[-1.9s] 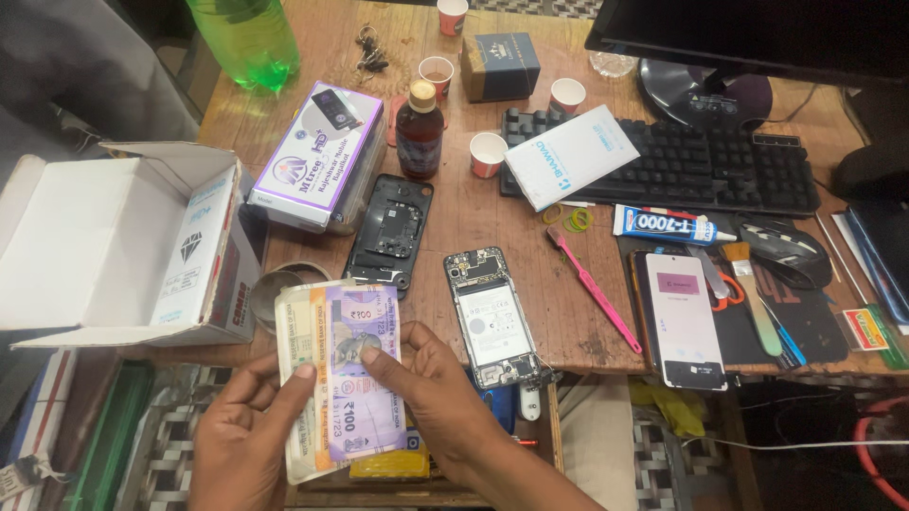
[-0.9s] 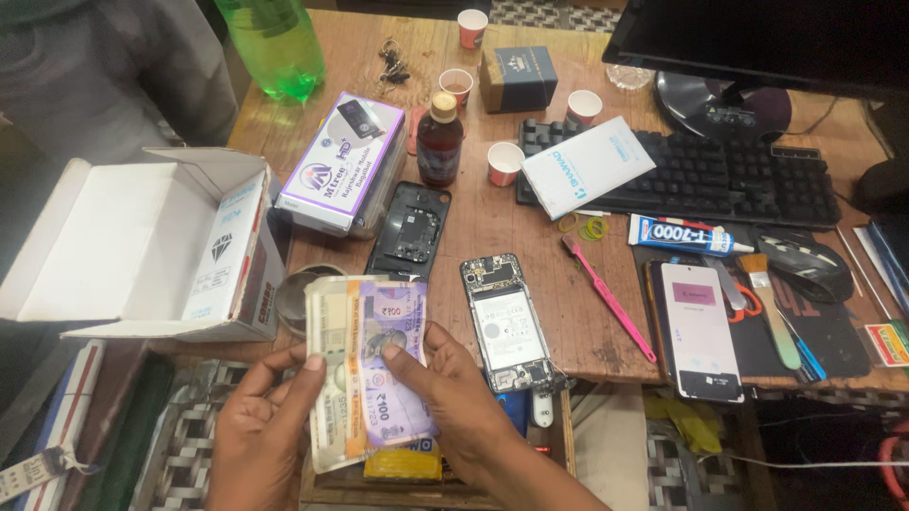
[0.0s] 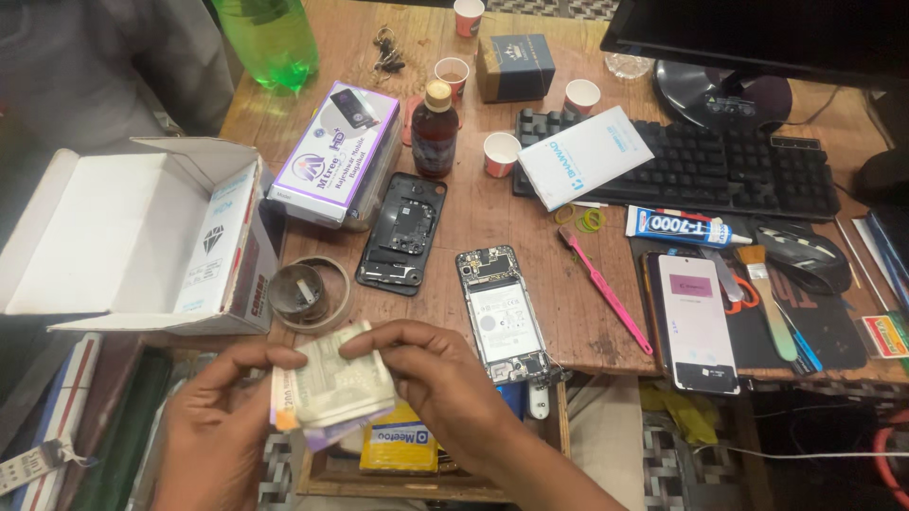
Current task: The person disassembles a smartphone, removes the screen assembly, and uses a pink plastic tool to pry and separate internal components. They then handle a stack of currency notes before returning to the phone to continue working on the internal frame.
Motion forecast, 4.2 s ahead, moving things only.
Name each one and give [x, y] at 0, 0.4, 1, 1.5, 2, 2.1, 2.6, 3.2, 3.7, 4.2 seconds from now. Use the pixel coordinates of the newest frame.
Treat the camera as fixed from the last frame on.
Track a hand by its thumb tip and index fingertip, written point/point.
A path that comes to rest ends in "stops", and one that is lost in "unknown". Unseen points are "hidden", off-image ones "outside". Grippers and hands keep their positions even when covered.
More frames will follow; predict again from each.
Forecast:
stack of currency notes: [335, 380] [351, 352] [351, 347] [229, 277] [150, 232] [163, 240] [363, 433] hidden hidden hidden
left hand: [292, 377]/[293, 353] [258, 340]/[290, 310] [305, 361]/[342, 337] [204, 303]/[181, 280] [145, 242]/[131, 223] [153, 258]/[132, 239] [357, 433]/[336, 395] [398, 402]/[380, 376] [486, 331]/[462, 278] [499, 374]/[477, 273]
right hand: [384, 357]/[352, 348] [373, 354]/[372, 330] [385, 343]/[384, 315] [383, 354]/[385, 318] [399, 366]/[396, 349] [408, 362]/[407, 348] [473, 358]/[472, 348] [546, 336]/[548, 324] [533, 341]/[552, 303] [521, 349]/[536, 303]

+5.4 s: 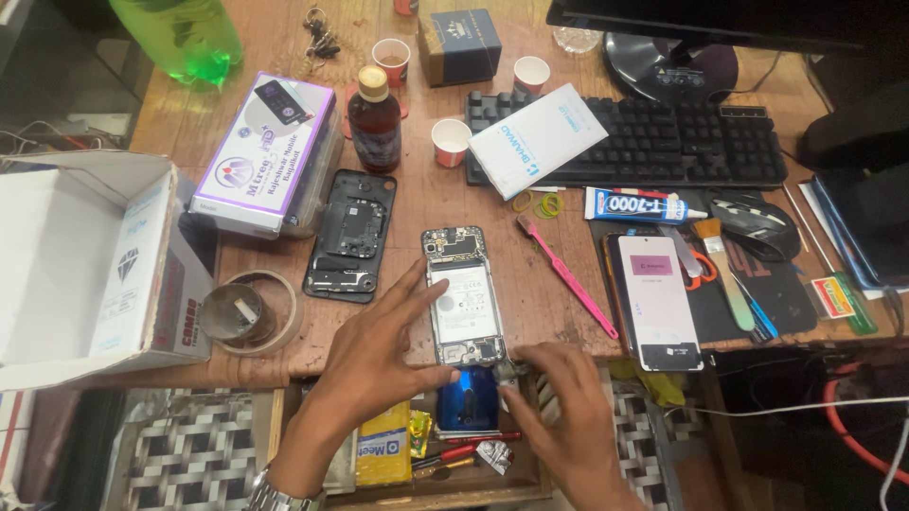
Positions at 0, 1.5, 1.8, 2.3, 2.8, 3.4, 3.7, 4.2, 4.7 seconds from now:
small circuit board with thin cable: [507, 372] [536, 353] [548, 341] [504, 362] [500, 368] stops
left hand: [449, 383]/[442, 279] [466, 325]/[452, 281] [487, 303]/[485, 269] [485, 300]/[487, 267] [461, 308]/[484, 267] [461, 309]/[486, 270] stops
right hand: [506, 392]/[520, 346] [555, 367]/[549, 343] [564, 356]/[562, 332] [527, 379]/[518, 352] [532, 390]/[515, 358] [515, 393]/[508, 365] [522, 346]/[515, 315] [529, 354]/[495, 318] [523, 363]/[502, 341]

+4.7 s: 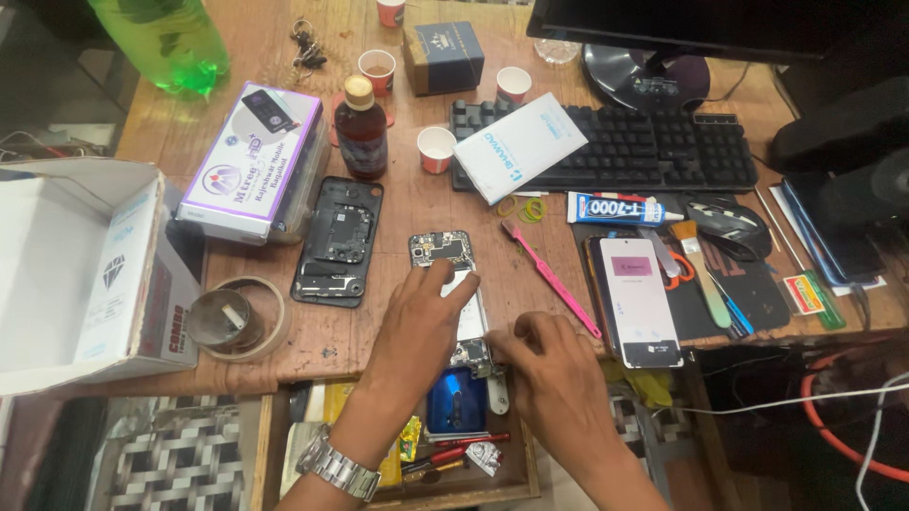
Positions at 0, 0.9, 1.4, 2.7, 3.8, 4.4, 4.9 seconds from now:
right hand: [514, 360]/[493, 339] [499, 343]/[482, 319] [492, 313]/[492, 294] [489, 296]/[492, 295] [486, 272]/[487, 275] [486, 271]/[487, 275] [491, 286]/[481, 266]

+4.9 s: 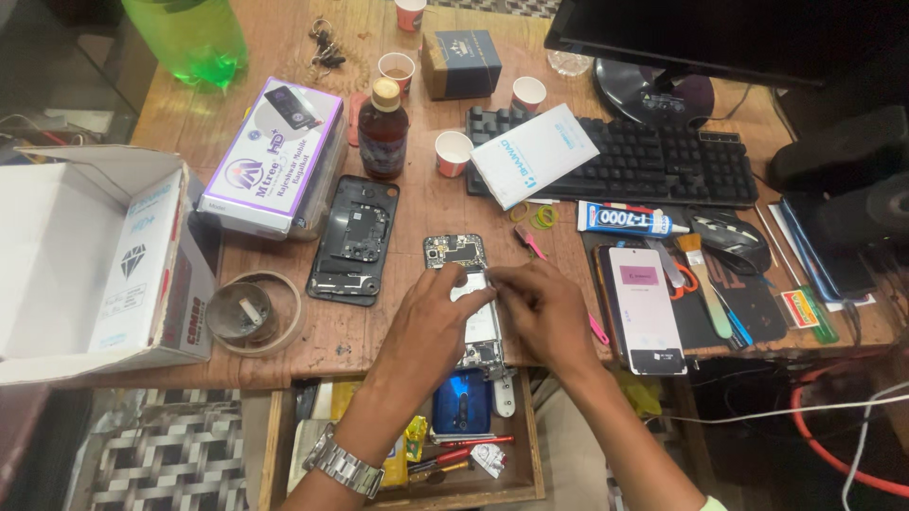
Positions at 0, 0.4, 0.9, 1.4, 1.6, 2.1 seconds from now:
right hand: [500, 290]/[491, 269] [505, 287]/[494, 272] [496, 272]/[498, 271] stops

